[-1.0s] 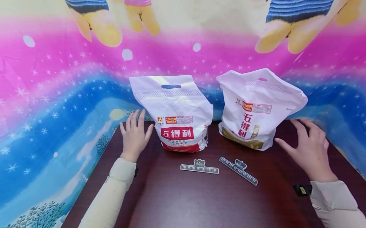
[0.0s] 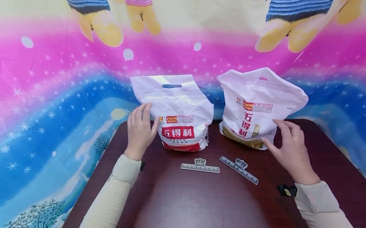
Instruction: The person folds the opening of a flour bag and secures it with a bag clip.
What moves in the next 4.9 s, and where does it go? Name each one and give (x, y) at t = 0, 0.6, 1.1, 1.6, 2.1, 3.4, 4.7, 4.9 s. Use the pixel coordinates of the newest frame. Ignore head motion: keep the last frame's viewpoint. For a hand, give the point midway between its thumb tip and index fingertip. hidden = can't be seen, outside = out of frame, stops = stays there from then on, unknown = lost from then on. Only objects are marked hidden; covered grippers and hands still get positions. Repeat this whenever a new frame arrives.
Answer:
left hand: (156, 111) (162, 104) (169, 98) (171, 91) (175, 81) (183, 78) (179, 79) (178, 79)
right hand: (272, 132) (258, 129) (247, 127) (237, 124) (230, 121) (211, 119) stops

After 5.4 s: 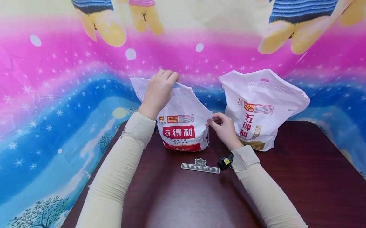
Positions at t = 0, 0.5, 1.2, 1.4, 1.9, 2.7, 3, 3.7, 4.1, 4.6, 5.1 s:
left hand: (179, 81) (178, 82) (178, 82) (177, 82) (178, 82) (178, 86) (178, 87) (179, 89) (188, 91) (197, 99) (199, 105)
right hand: (211, 119) (214, 115) (209, 111) (207, 111) (205, 113) (203, 116) stops

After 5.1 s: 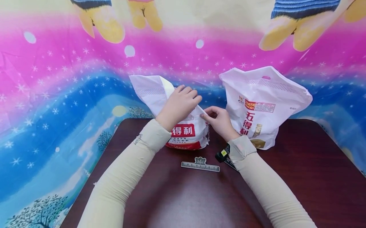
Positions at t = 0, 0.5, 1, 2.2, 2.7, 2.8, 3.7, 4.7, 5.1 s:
left hand: (199, 104) (198, 109) (199, 109) (189, 102) (184, 97) (184, 96) (177, 90) (172, 83) (173, 83)

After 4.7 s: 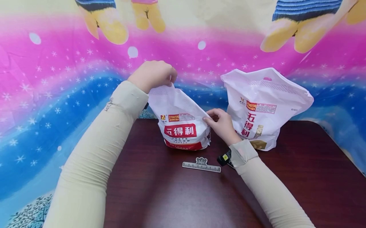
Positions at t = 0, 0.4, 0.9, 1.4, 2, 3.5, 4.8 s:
right hand: (206, 117) (208, 120) (210, 122) (213, 126) (209, 135) (201, 160) (201, 162)

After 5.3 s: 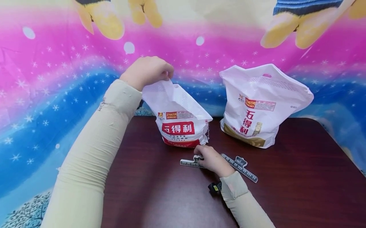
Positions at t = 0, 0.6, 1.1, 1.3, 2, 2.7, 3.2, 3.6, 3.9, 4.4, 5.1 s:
silver piano-key bag clip: (198, 163) (197, 163) (196, 163) (196, 163) (196, 163) (196, 159) (196, 154) (197, 151) (197, 150) (194, 147) (196, 140)
right hand: (198, 159) (196, 160) (196, 162) (196, 163) (196, 162) (197, 158) (197, 154) (199, 152) (199, 150) (197, 146) (200, 139)

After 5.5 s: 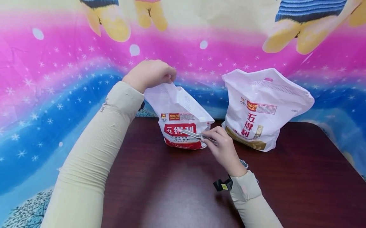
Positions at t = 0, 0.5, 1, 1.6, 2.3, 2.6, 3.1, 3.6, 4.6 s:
silver piano-key bag clip: (200, 137) (202, 133) (205, 128) (208, 122) (210, 115) (210, 114) (208, 111) (207, 109) (202, 107)
right hand: (204, 137) (207, 134) (210, 131) (216, 123) (218, 116) (217, 113) (215, 109) (214, 105) (208, 102)

